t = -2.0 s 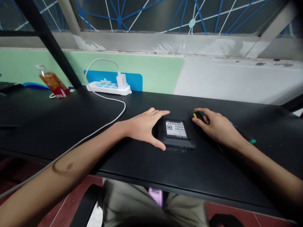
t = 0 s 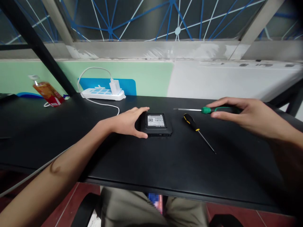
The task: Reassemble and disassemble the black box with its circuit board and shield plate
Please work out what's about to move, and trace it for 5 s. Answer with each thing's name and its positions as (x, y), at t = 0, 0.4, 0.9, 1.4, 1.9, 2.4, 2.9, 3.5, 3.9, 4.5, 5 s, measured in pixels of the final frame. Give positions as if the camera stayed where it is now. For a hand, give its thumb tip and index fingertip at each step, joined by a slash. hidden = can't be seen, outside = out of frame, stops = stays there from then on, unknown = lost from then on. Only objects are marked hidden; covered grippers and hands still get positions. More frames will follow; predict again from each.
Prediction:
green and black screwdriver: (208, 110) (201, 120) (200, 121) (191, 114) (197, 126) (192, 129) (192, 131) (194, 132) (195, 129) (194, 131) (193, 134)
right hand: (208, 114)/(207, 109) (204, 123)/(202, 116) (203, 125)/(201, 118) (197, 117)/(192, 113) (203, 132)/(202, 125) (197, 134)/(197, 128) (195, 136)/(196, 131) (198, 137)/(198, 131) (200, 135)/(201, 129) (199, 136)/(200, 131) (197, 139)/(198, 134)

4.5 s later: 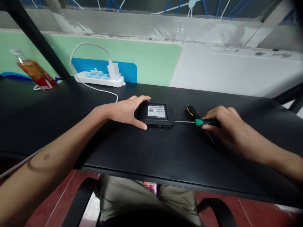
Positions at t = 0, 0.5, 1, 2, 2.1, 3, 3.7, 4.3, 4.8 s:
green and black screwdriver: (200, 122) (198, 126) (202, 129) (193, 124) (194, 123) (222, 115) (207, 113) stops
black box cover with label and shield plate: (157, 113) (157, 113) (157, 113) (156, 114) (156, 114) (157, 114) (161, 120) stops
black box shell with green circuit board: (158, 127) (158, 127) (158, 127) (157, 128) (157, 128) (158, 128) (162, 135) stops
left hand: (147, 129)/(150, 97) (146, 129)/(149, 97) (146, 128)/(148, 98) (145, 129)/(148, 98) (145, 129)/(148, 98) (147, 132)/(151, 97) (156, 139)/(162, 104) (154, 141)/(160, 105) (154, 140)/(160, 102)
right hand: (203, 129)/(204, 123) (199, 131)/(201, 126) (205, 135)/(207, 128) (196, 131)/(196, 123) (197, 131)/(197, 124) (218, 118)/(228, 120) (168, 106)/(169, 108) (158, 99)/(172, 112) (167, 119)/(168, 106)

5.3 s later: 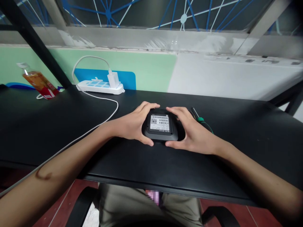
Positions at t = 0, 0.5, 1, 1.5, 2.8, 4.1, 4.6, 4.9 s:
black box cover with label and shield plate: (160, 124) (160, 125) (160, 125) (168, 117) (177, 118) (180, 112) (174, 111) (171, 111)
black box shell with green circuit board: (160, 140) (160, 141) (160, 141) (157, 131) (120, 128) stops
left hand: (153, 147)/(160, 107) (152, 146)/(161, 109) (152, 147)/(160, 106) (150, 146)/(151, 99) (173, 137)/(184, 103) (188, 137)/(197, 96) (177, 130)/(180, 94) (170, 128)/(172, 96)
right hand: (166, 145)/(166, 109) (165, 145)/(167, 105) (165, 145)/(165, 107) (172, 137)/(178, 96) (177, 137)/(181, 94) (168, 143)/(178, 90) (167, 139)/(183, 92) (167, 136)/(181, 95)

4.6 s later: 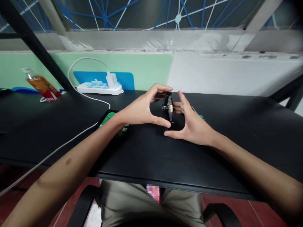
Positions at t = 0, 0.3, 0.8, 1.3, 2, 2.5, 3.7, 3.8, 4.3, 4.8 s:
black box cover with label and shield plate: (169, 108) (167, 110) (165, 111) (164, 112) (173, 108) (172, 109) (168, 137) (168, 137) (163, 127) (167, 135)
left hand: (171, 127)/(174, 92) (166, 125)/(167, 95) (161, 125)/(162, 98) (158, 126)/(158, 101) (157, 112)/(161, 100) (157, 112)/(161, 105) (159, 158)/(161, 116) (159, 156)/(160, 116) (154, 143)/(155, 109) (159, 156)/(162, 117)
right hand: (163, 136)/(179, 91) (163, 134)/(177, 93) (164, 132)/(176, 96) (165, 132)/(175, 97) (169, 120)/(189, 92) (169, 120)/(190, 93) (179, 160)/(169, 114) (178, 157)/(170, 112) (170, 140)/(172, 104) (184, 115)/(190, 109)

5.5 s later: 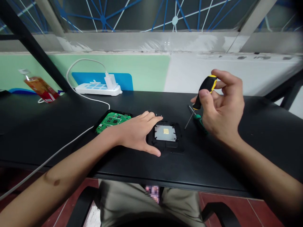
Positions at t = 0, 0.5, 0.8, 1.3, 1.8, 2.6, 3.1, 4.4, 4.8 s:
black and yellow screwdriver: (200, 101) (193, 103) (192, 103) (190, 104) (188, 104) (186, 104) (185, 107) (187, 107) (185, 108)
right hand: (201, 92)/(210, 72) (191, 98)/(205, 79) (191, 98)/(205, 79) (189, 101)/(205, 80) (188, 104)/(204, 78) (187, 89)/(195, 81) (187, 100)/(191, 84) (198, 100)/(194, 82) (191, 99)/(191, 83)

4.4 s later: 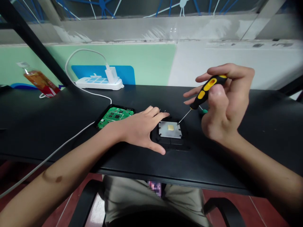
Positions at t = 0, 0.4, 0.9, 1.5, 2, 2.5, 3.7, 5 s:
right hand: (212, 91)/(209, 71) (203, 90)/(205, 71) (191, 94)/(201, 76) (187, 100)/(202, 76) (208, 92)/(207, 70) (215, 90)/(213, 66) (228, 89)/(218, 68) (214, 90)/(217, 66)

